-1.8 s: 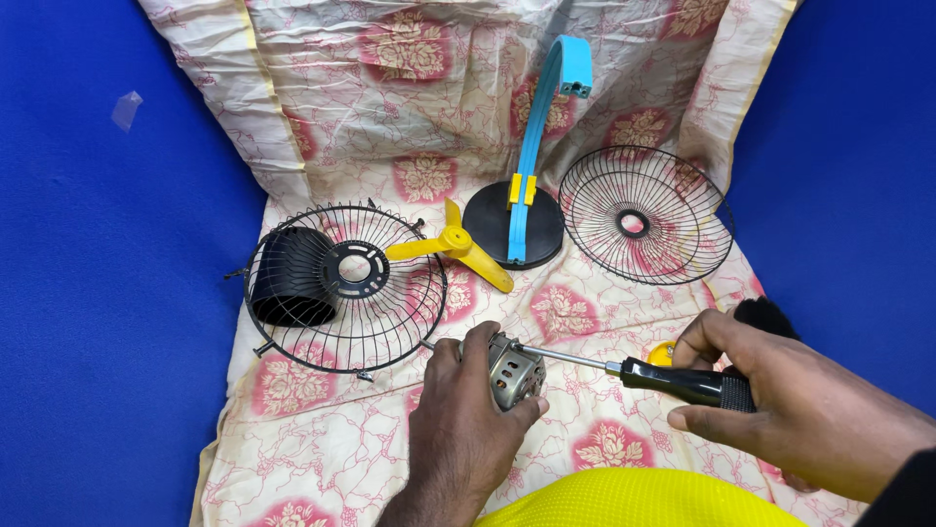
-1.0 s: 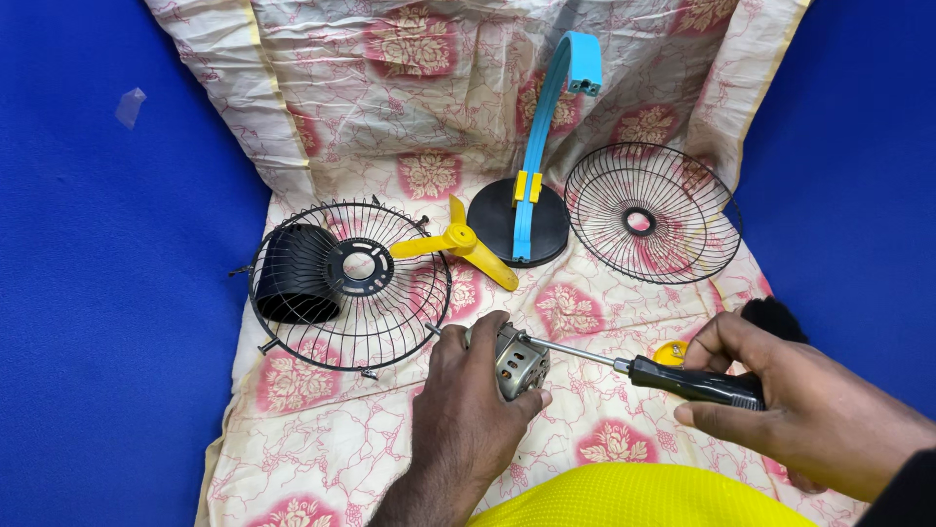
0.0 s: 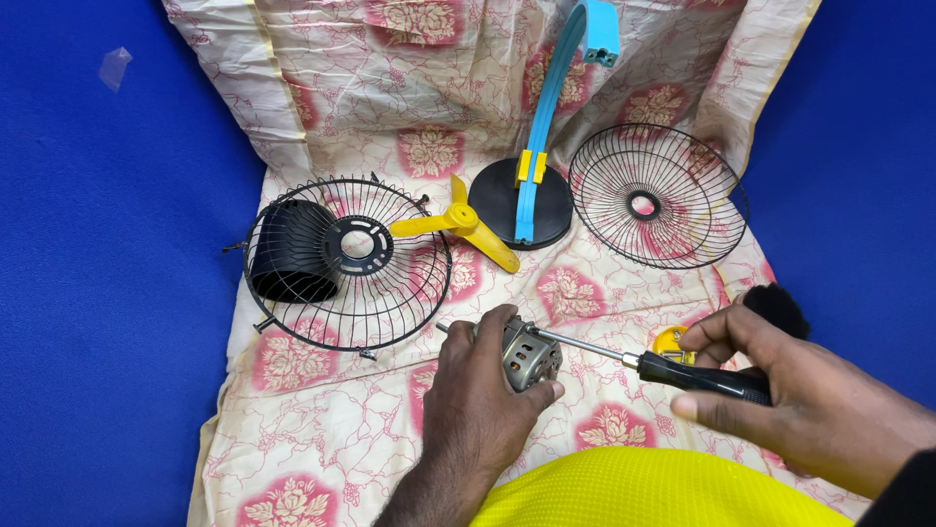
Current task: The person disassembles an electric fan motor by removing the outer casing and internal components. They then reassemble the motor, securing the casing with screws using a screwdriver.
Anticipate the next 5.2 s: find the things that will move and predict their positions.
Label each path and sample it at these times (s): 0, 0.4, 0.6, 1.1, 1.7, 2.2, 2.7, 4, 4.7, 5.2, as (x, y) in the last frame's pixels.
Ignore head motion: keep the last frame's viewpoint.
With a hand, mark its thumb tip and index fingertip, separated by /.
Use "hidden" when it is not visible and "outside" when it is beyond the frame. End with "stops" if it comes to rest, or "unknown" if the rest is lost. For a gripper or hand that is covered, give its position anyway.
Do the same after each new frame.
black-handled screwdriver: (655, 367) (656, 364) (661, 355) (647, 342) (646, 338) (648, 343) (651, 346) (648, 344) stops
left hand: (558, 395)/(505, 306) (560, 394)/(506, 310) (561, 394)/(505, 313) (557, 386)/(491, 320) stops
right hand: (676, 385)/(692, 347) (679, 390)/(688, 335) (712, 368)/(715, 340) (688, 330)/(688, 321) (681, 369)/(689, 323) (692, 362)/(695, 331) (677, 346)/(683, 329) (692, 374)/(696, 327) (679, 322)/(693, 319) (691, 340)/(702, 312)

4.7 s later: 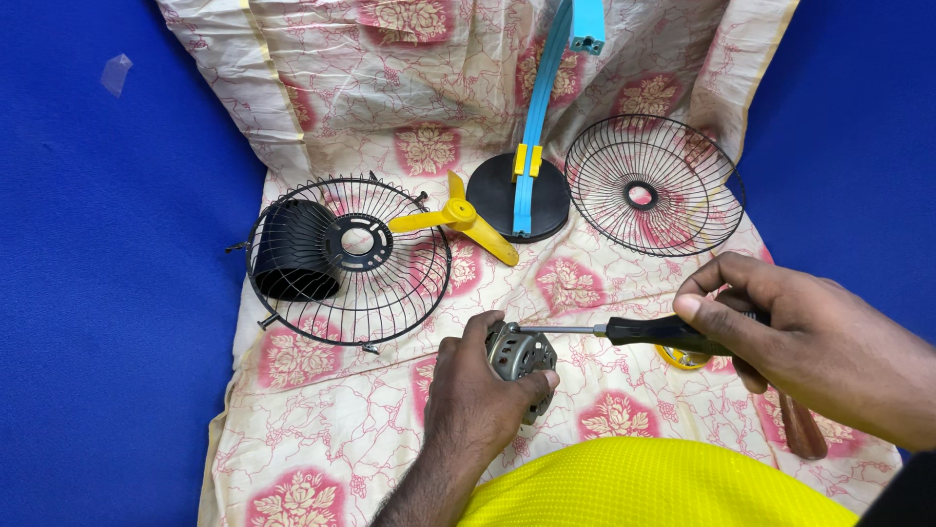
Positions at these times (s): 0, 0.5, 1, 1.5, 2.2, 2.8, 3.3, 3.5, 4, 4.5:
right hand: (672, 311)/(687, 307) (685, 329)/(697, 301) (677, 365)/(684, 306) (670, 356)/(682, 320) (671, 372)/(685, 334) (677, 372)/(679, 328) (665, 329)/(675, 317) (685, 380)/(687, 322) (672, 371)/(681, 330) (667, 336)/(689, 323)

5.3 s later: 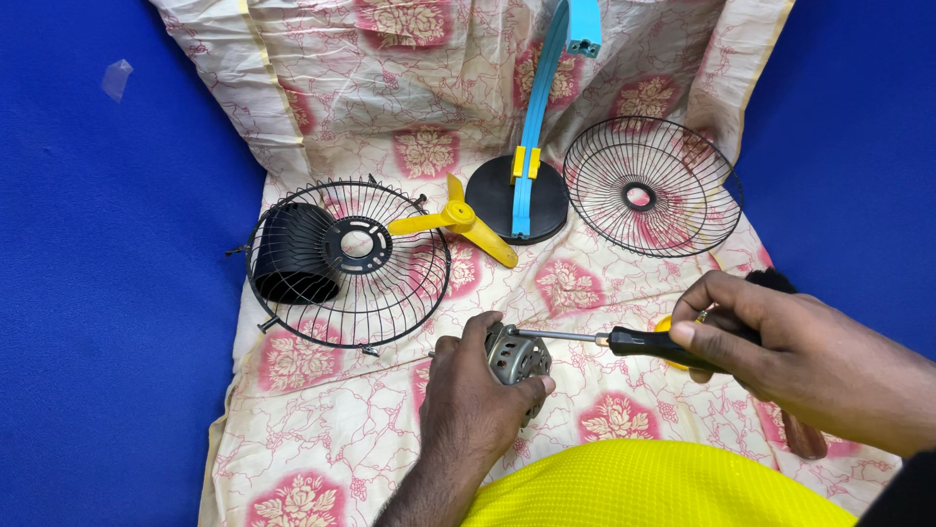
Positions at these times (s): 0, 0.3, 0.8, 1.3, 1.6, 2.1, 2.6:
right hand: (670, 342)/(683, 331) (682, 368)/(688, 324) (669, 332)/(682, 328) (673, 361)/(685, 334) (672, 343)/(689, 336) (674, 349)/(686, 323) (677, 382)/(683, 324)

